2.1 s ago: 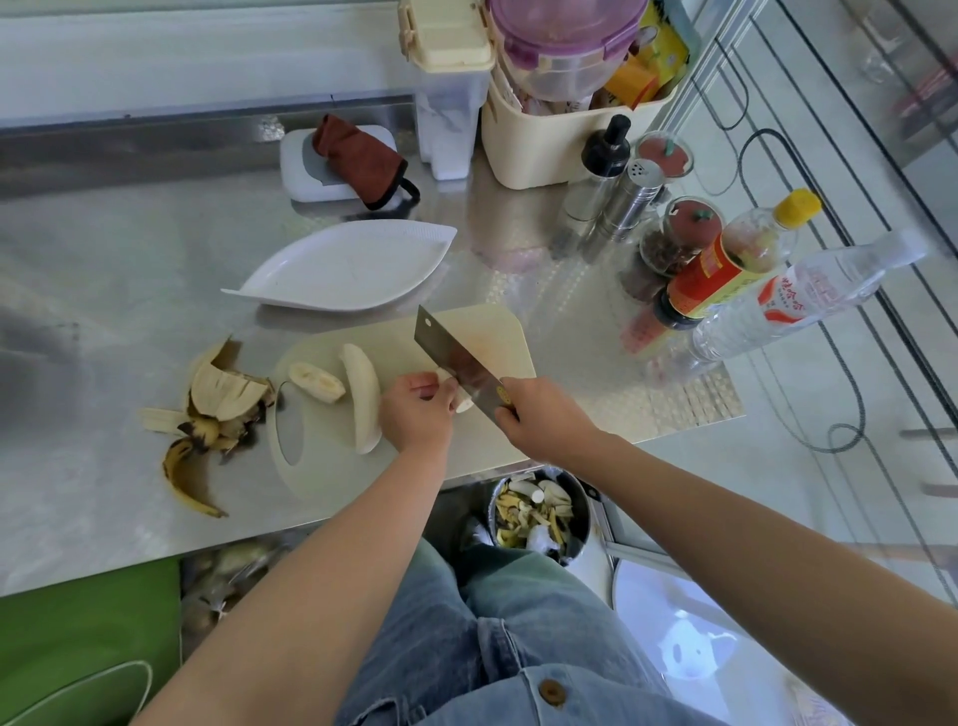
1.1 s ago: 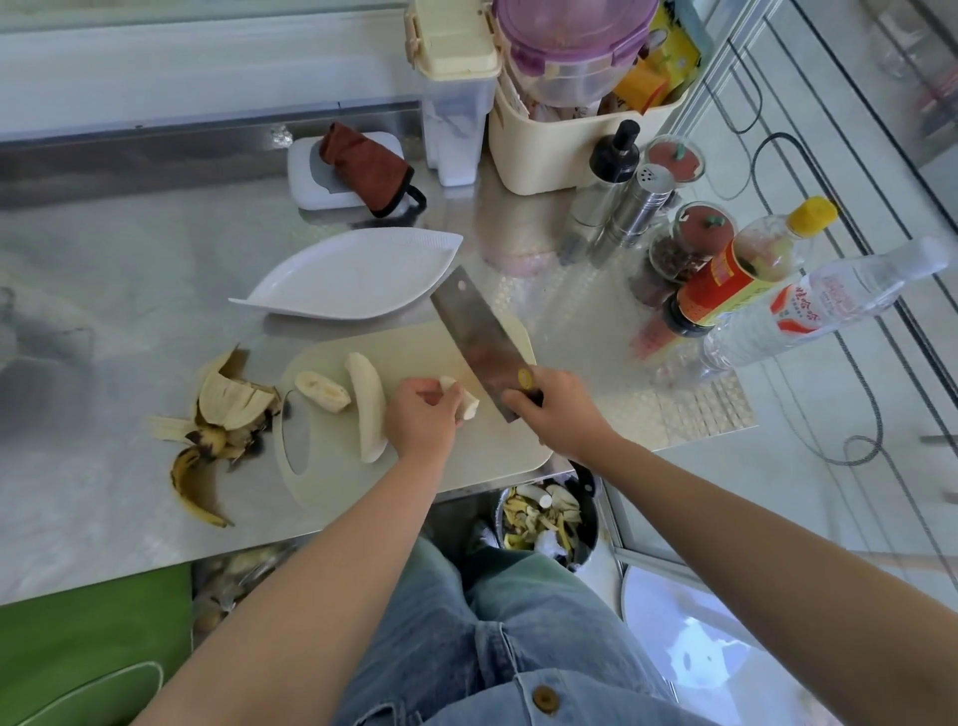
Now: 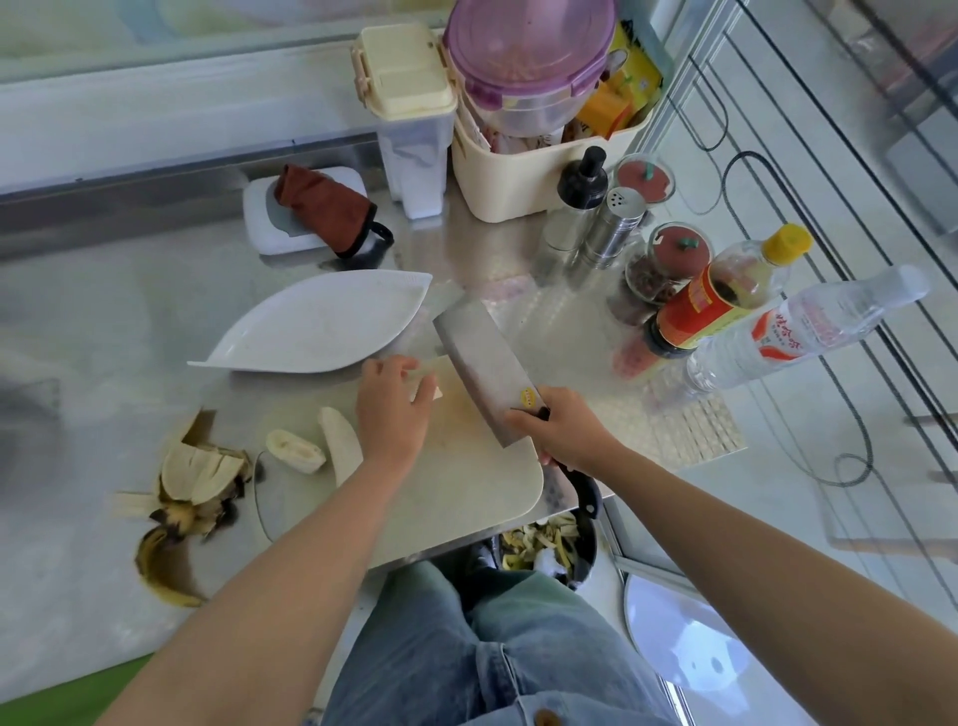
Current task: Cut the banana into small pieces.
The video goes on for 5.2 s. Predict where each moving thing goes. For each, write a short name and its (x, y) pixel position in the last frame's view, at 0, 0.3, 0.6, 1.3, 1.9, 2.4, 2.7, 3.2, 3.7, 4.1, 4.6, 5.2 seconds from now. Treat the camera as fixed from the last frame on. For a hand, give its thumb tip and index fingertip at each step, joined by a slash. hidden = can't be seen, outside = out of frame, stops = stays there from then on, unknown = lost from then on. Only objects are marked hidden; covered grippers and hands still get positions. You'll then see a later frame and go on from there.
steel cleaver with black handle: (488, 370) (476, 363) (517, 363) (490, 363) (412, 424) (417, 431) (448, 415) (426, 426) (402, 449) (395, 447) (383, 434) (375, 433)
short peeled banana piece: hidden hidden (446, 389) (464, 398) stops
long peeled banana piece: (341, 443) (341, 443) (341, 443) (348, 440) (353, 438) (401, 455) (416, 443) (392, 451) (397, 452) stops
left hand: (429, 376)/(418, 370) (447, 354)/(466, 350) (442, 372)/(450, 363) (398, 410)/(388, 387) (373, 474)/(341, 480) (393, 492)/(372, 460) (413, 480)/(390, 444) (399, 463)/(393, 472) (390, 456)/(381, 471) (391, 456)/(379, 465) stops
right hand: (509, 412)/(530, 427) (493, 397)/(515, 423) (524, 391)/(536, 414) (504, 395)/(525, 419) (443, 458)/(459, 475) (462, 464)/(489, 479) (482, 451)/(513, 472) (461, 460)/(487, 481) (442, 473)/(468, 500) (439, 471)/(461, 494) (430, 462)/(447, 486) (418, 465)/(435, 479)

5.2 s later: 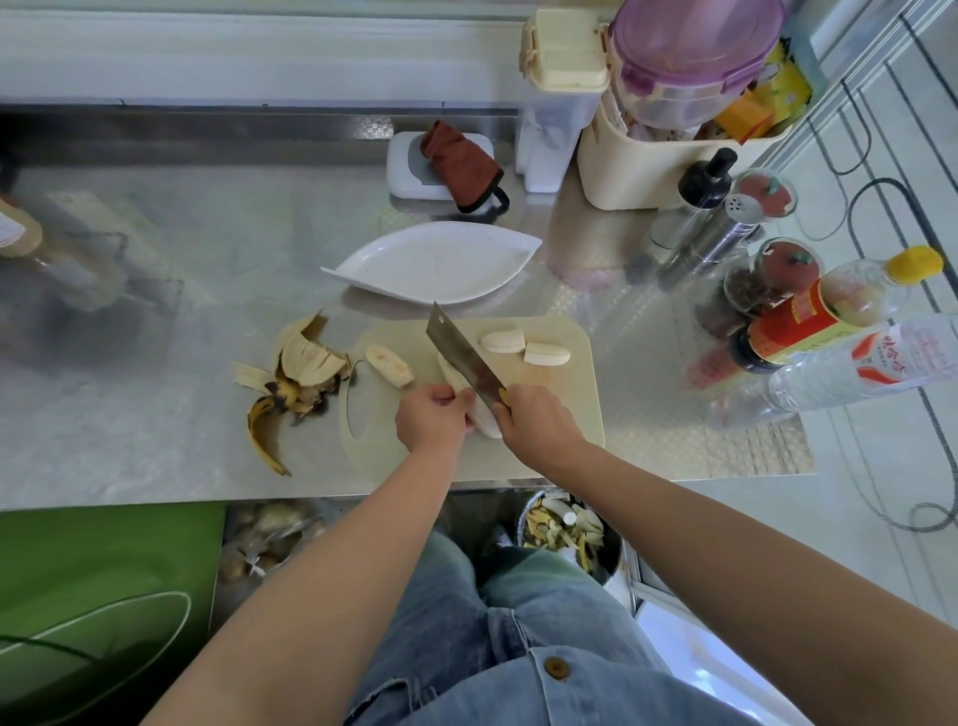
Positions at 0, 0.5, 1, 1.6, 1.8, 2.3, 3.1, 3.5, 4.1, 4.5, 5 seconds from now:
steel cleaver with black handle: (467, 361) (460, 360) (460, 355) (463, 363) (483, 336) (534, 313) (429, 353) (419, 351) (407, 349) (436, 336) (466, 339)
long peeled banana piece: (470, 398) (467, 399) (470, 400) (470, 400) (470, 397) (484, 373) (462, 353) stops
long banana half, cut side up: hidden hidden hidden hidden (464, 359) (484, 339) stops
short peeled banana chunk: (389, 365) (389, 365) (389, 365) (389, 365) (389, 365) (389, 365) (402, 363) (400, 363) (401, 366) (403, 366) (411, 363)
left hand: (472, 390)/(459, 392) (470, 392)/(457, 395) (471, 389)/(463, 391) (468, 389)/(466, 395) (470, 385)/(466, 394) (463, 366)/(457, 361) (405, 357)/(395, 374) (407, 360)/(399, 372) (412, 356)/(402, 370) (410, 357)/(403, 372) (413, 372)/(400, 359)
right hand: (497, 399)/(510, 415) (490, 401)/(502, 409) (489, 393)/(504, 406) (497, 402)/(511, 411) (511, 374)/(519, 383) (557, 351)/(562, 370) (465, 375)/(481, 381) (457, 374)/(472, 382) (443, 377)/(457, 387) (465, 364)/(481, 373) (495, 371)/(515, 385)

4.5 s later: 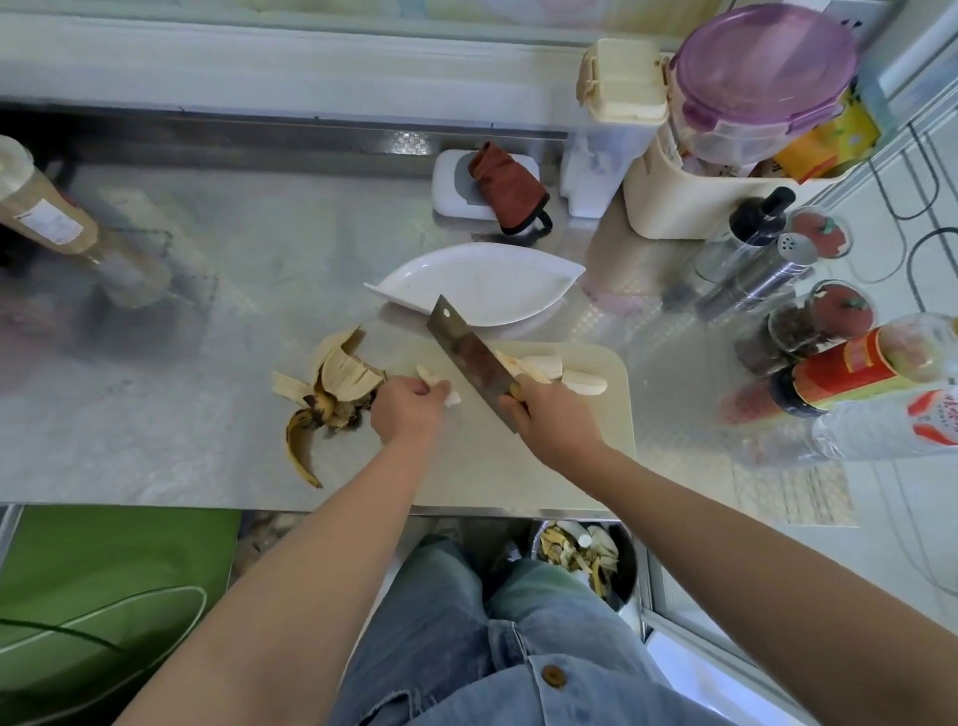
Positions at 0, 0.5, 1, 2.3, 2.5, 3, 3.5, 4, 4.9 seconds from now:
steel cleaver with black handle: (476, 361) (506, 365) (541, 363) (653, 368) (651, 368) (656, 370) (631, 374) (608, 380) (577, 386)
short peeled banana piece: (584, 383) (584, 383) (584, 383) (584, 383) (584, 383) (589, 393) (579, 424) (567, 431) (540, 446)
left hand: (447, 378)/(439, 392) (449, 394)/(436, 379) (493, 343)/(521, 356) (555, 420)/(558, 422) (570, 400)/(571, 394) (556, 408)/(570, 399) (540, 428)/(565, 420) (528, 431)/(548, 436) (488, 439)/(434, 401)
right hand: (505, 392)/(519, 401) (533, 400)/(553, 416) (559, 395)/(566, 419) (656, 400)/(663, 427) (656, 405)/(663, 431) (664, 406)/(671, 429) (644, 413)/(649, 434) (631, 418)/(649, 433) (590, 427)/(600, 458)

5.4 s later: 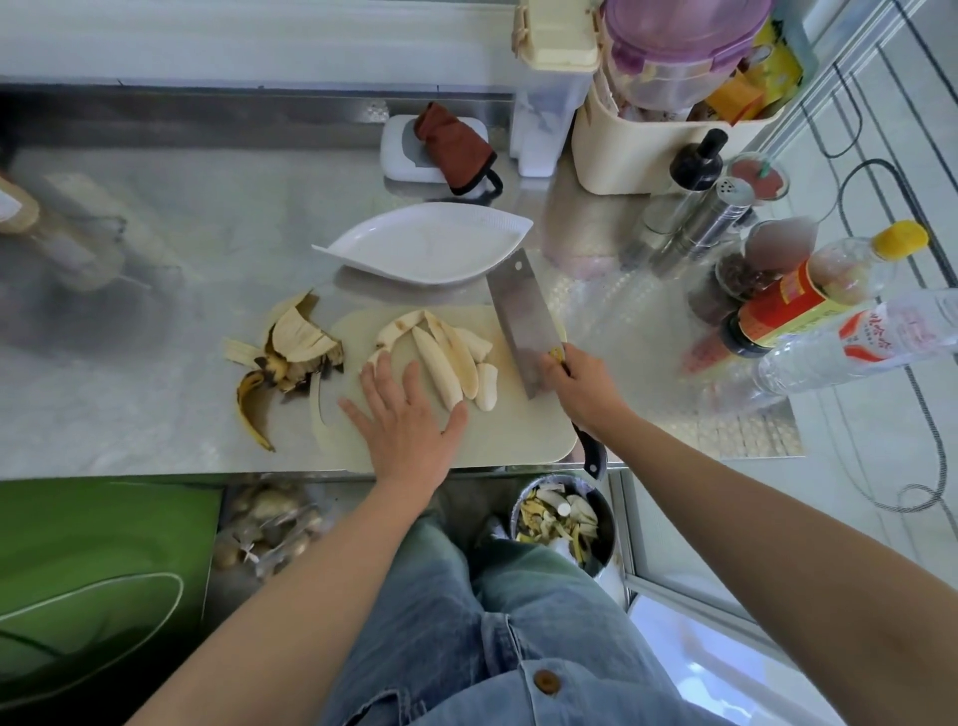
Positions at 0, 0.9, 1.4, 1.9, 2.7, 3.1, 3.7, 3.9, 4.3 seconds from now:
steel cleaver with black handle: (525, 320) (546, 323) (551, 349) (550, 329) (534, 340) (534, 332) (534, 327) (531, 333) (528, 338)
short peeled banana piece: (486, 386) (486, 386) (525, 390) (536, 375) stops
left hand: (460, 401)/(413, 361) (498, 394)/(467, 357) (511, 399)/(503, 386) (520, 391)/(522, 374) (519, 386)/(517, 376) stops
right hand: (546, 354)/(555, 378) (562, 360)/(570, 388) (569, 382)/(579, 406) (574, 368)/(582, 366) (563, 382)/(566, 374) stops

